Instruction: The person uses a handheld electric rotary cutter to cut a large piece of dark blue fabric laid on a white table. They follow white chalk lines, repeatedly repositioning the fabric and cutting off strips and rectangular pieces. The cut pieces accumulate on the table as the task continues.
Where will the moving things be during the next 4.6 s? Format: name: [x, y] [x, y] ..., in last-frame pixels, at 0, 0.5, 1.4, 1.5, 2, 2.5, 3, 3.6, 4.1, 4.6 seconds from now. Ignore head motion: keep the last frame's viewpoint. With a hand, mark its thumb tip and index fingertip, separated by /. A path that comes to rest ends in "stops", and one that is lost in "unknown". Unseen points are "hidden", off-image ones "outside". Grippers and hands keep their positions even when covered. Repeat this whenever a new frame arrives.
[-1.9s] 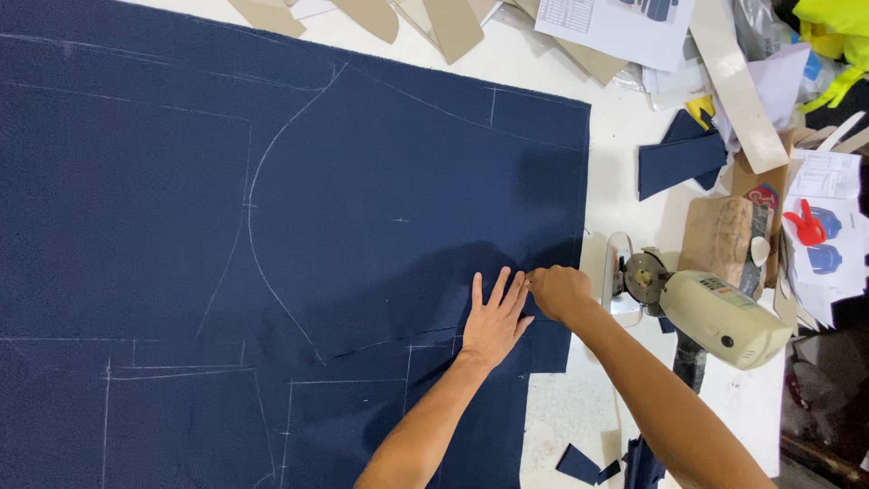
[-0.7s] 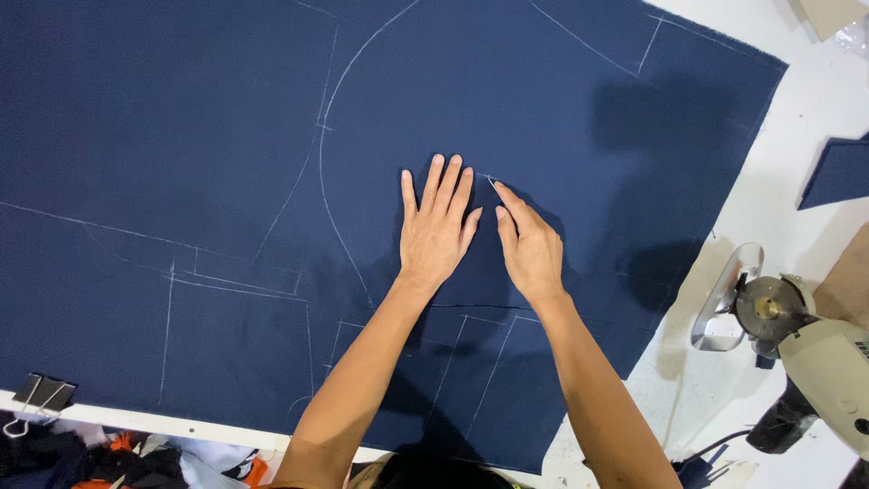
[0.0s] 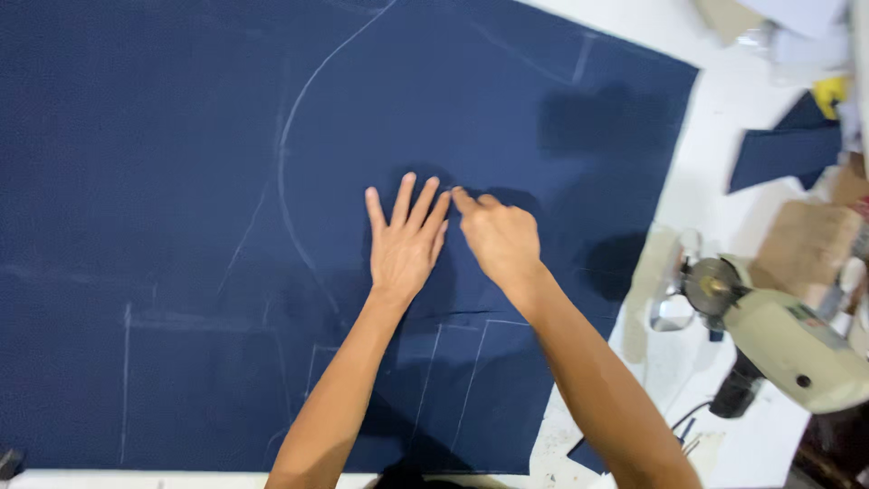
left hand: [448, 218]/[447, 184] [445, 231]/[448, 199] [442, 234]/[442, 207] [440, 236]/[440, 217] [442, 234]/[444, 203] [446, 228]/[447, 195] [447, 219]/[449, 184] [451, 200]/[450, 167] [442, 207]/[437, 169] [449, 230]/[437, 186]
right hand: [469, 217]/[460, 190] [457, 219]/[460, 206] [454, 226]/[455, 212] [452, 228]/[452, 212] [454, 219]/[457, 207] [452, 209]/[457, 198] [442, 201]/[448, 192] [446, 195]/[443, 171] [417, 192]/[422, 180] [793, 258]/[810, 250]

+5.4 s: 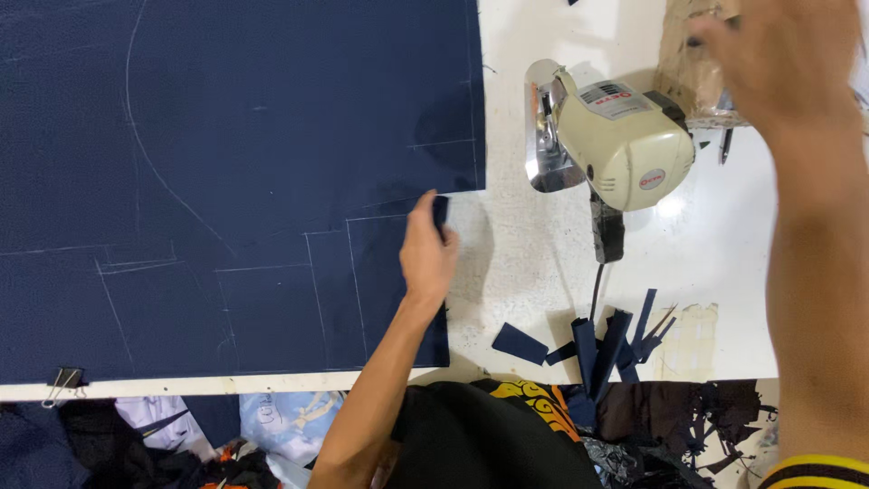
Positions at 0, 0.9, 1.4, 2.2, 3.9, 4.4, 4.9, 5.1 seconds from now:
cream electric rotary cutter: [614, 141] [615, 183] [545, 292] [549, 296] [557, 147] [546, 70] outside outside
large chalk-marked navy fabric: [231, 183] [230, 179] [248, 187] [271, 166] stops
left hand: [443, 225]/[425, 189] [456, 177]/[466, 149] [460, 189]/[466, 157] [464, 172]/[470, 127] unknown
right hand: [708, 38]/[742, 13] [569, 246]/[591, 234] [507, 320]/[522, 310] [499, 324]/[513, 319] [505, 215]/[526, 208] [513, 161]/[534, 155] [511, 100]/[533, 94] [510, 75]/[533, 68]

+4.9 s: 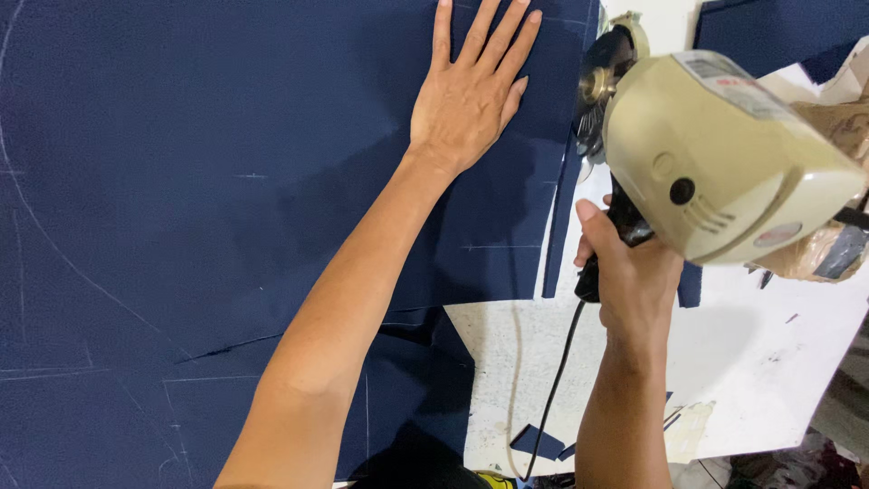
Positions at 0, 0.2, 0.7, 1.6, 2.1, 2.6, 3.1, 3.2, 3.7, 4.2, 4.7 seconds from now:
cream electric rotary cutter: [706, 149] [718, 115] [738, 45] [716, 55] [659, 281] [637, 321] [638, 326] [648, 321] [667, 316] [661, 294] [641, 260]
large chalk-marked navy fabric: [258, 231] [258, 231] [258, 231] [258, 231] [164, 242] [133, 253] [122, 292] [133, 348] [209, 482] [278, 487] outside
long narrow navy fabric strip: [561, 224] [561, 224] [561, 224] [592, 329] [571, 396] stops
left hand: [525, 77]/[537, 9] [524, 78]/[535, 11] [526, 78]/[538, 8] [527, 307]/[543, 263] [478, 230]/[484, 213] [360, 78]/[334, 34] [404, 309]/[354, 294] [412, 299]/[372, 291] [467, 248]/[445, 230] [477, 306]/[459, 280] [488, 312]/[462, 285]
right hand: [585, 207]/[606, 201] [590, 178]/[614, 173] [602, 107]/[615, 120] [623, 120]/[632, 122] [608, 310]/[611, 322] [589, 352]/[595, 365] [595, 362]/[605, 369] [602, 357]/[616, 373] [625, 352]/[640, 363] [647, 332]/[650, 313] [654, 295]/[654, 269]

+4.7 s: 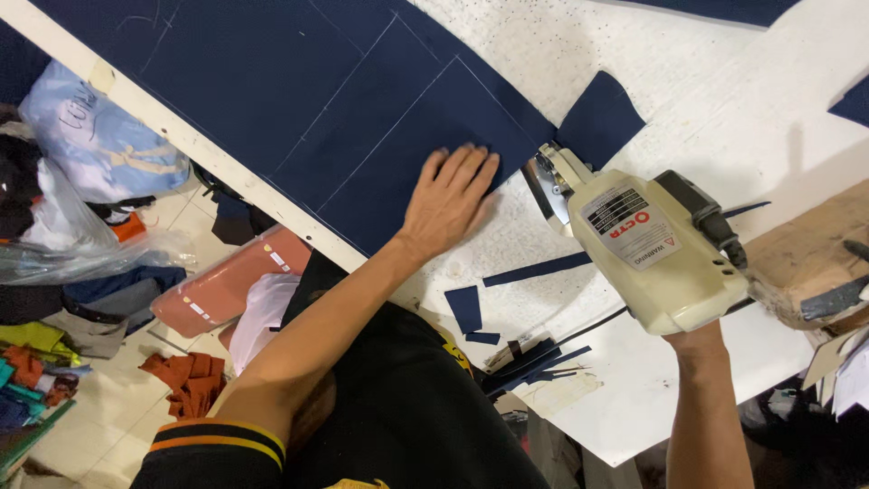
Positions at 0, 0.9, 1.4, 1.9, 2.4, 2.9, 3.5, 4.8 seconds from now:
cream electric rotary cutter: [646, 242] [646, 220] [633, 177] [608, 119] [538, 53] [606, 313] outside [413, 463]
long narrow navy fabric strip: [557, 265] [557, 265] [557, 265] [557, 265] [557, 265] [557, 265] [493, 264] hidden
tapered navy offcut with wide end: hidden hidden hidden [479, 52] [479, 52] [593, 120] [541, 233] hidden
small trapezoid navy scrap: [464, 308] [464, 308] [464, 308] [464, 308] [464, 308] [464, 308] [464, 308] [352, 291]
left hand: [491, 197]/[493, 155] [497, 208]/[505, 160] [507, 211]/[515, 163] [513, 212]/[522, 164] [472, 199]/[473, 160] [570, 133]/[582, 42] [550, 344]/[601, 297] [344, 270]/[365, 266]
right hand: [631, 276]/[650, 255] [631, 258]/[654, 226] [608, 223]/[631, 181] [574, 180]/[580, 140] [532, 135]/[532, 107] [552, 343]/[583, 321] outside [365, 435]/[388, 440]

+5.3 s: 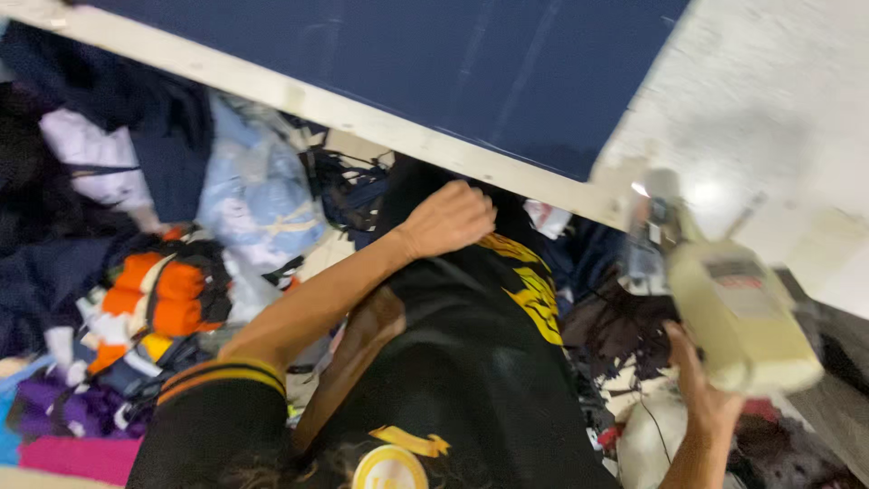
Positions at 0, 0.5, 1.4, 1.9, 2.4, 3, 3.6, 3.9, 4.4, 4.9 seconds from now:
cream electric rotary cutter: [730, 307] [707, 267] [721, 229] [715, 224] [689, 204] [663, 182] [634, 159] [618, 148] [607, 146] [583, 133]
large chalk-marked navy fabric: [407, 61] [462, 79] [524, 80] stops
left hand: [486, 227]/[490, 213] [527, 153]/[549, 121] [547, 195]/[558, 155] [531, 178]/[534, 135] [499, 165]/[495, 120] [473, 148]/[460, 103] [451, 136]/[431, 93] [443, 130]/[421, 90] [443, 132]/[423, 89] [401, 115]/[378, 74]
right hand: [671, 331]/[691, 321] [695, 294]/[711, 271] [718, 258]/[726, 228] [710, 254]/[717, 223] [692, 242]/[698, 208] [673, 225]/[675, 190] [646, 204]/[645, 172] [634, 198]/[633, 165] [619, 194]/[617, 164] [597, 186]/[593, 157]

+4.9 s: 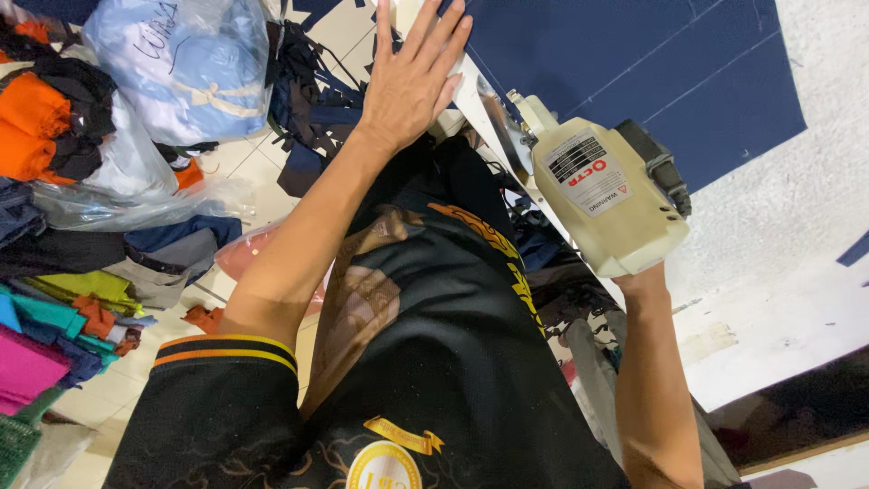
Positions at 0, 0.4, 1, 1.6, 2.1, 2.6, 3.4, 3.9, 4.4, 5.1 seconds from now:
cream electric rotary cutter: [602, 187] [591, 172] [575, 150] [495, 225] [463, 309] [454, 274] [465, 271] [496, 263] [530, 246] [594, 221]
large chalk-marked navy fabric: [631, 68] [631, 68] [631, 68] [631, 68] [631, 68] outside outside stops
thin navy edge trimming: hidden hidden hidden [571, 233] [461, 169] [487, 102] stops
left hand: [454, 76]/[460, 22] [441, 62]/[448, 3] [409, 30]/outside [387, 10]/outside [437, 148]/[480, 144] [464, 147]/[502, 131] [540, 79]/[592, 49] unknown
right hand: [589, 237]/[599, 212] [580, 224]/[588, 201] [567, 204]/[573, 183] [491, 256]/[500, 244] [416, 295]/[431, 298] [412, 254]/[427, 254] [427, 249]/[440, 246] [454, 237]/[463, 238] [487, 215]/[492, 221] [536, 189]/[548, 200]

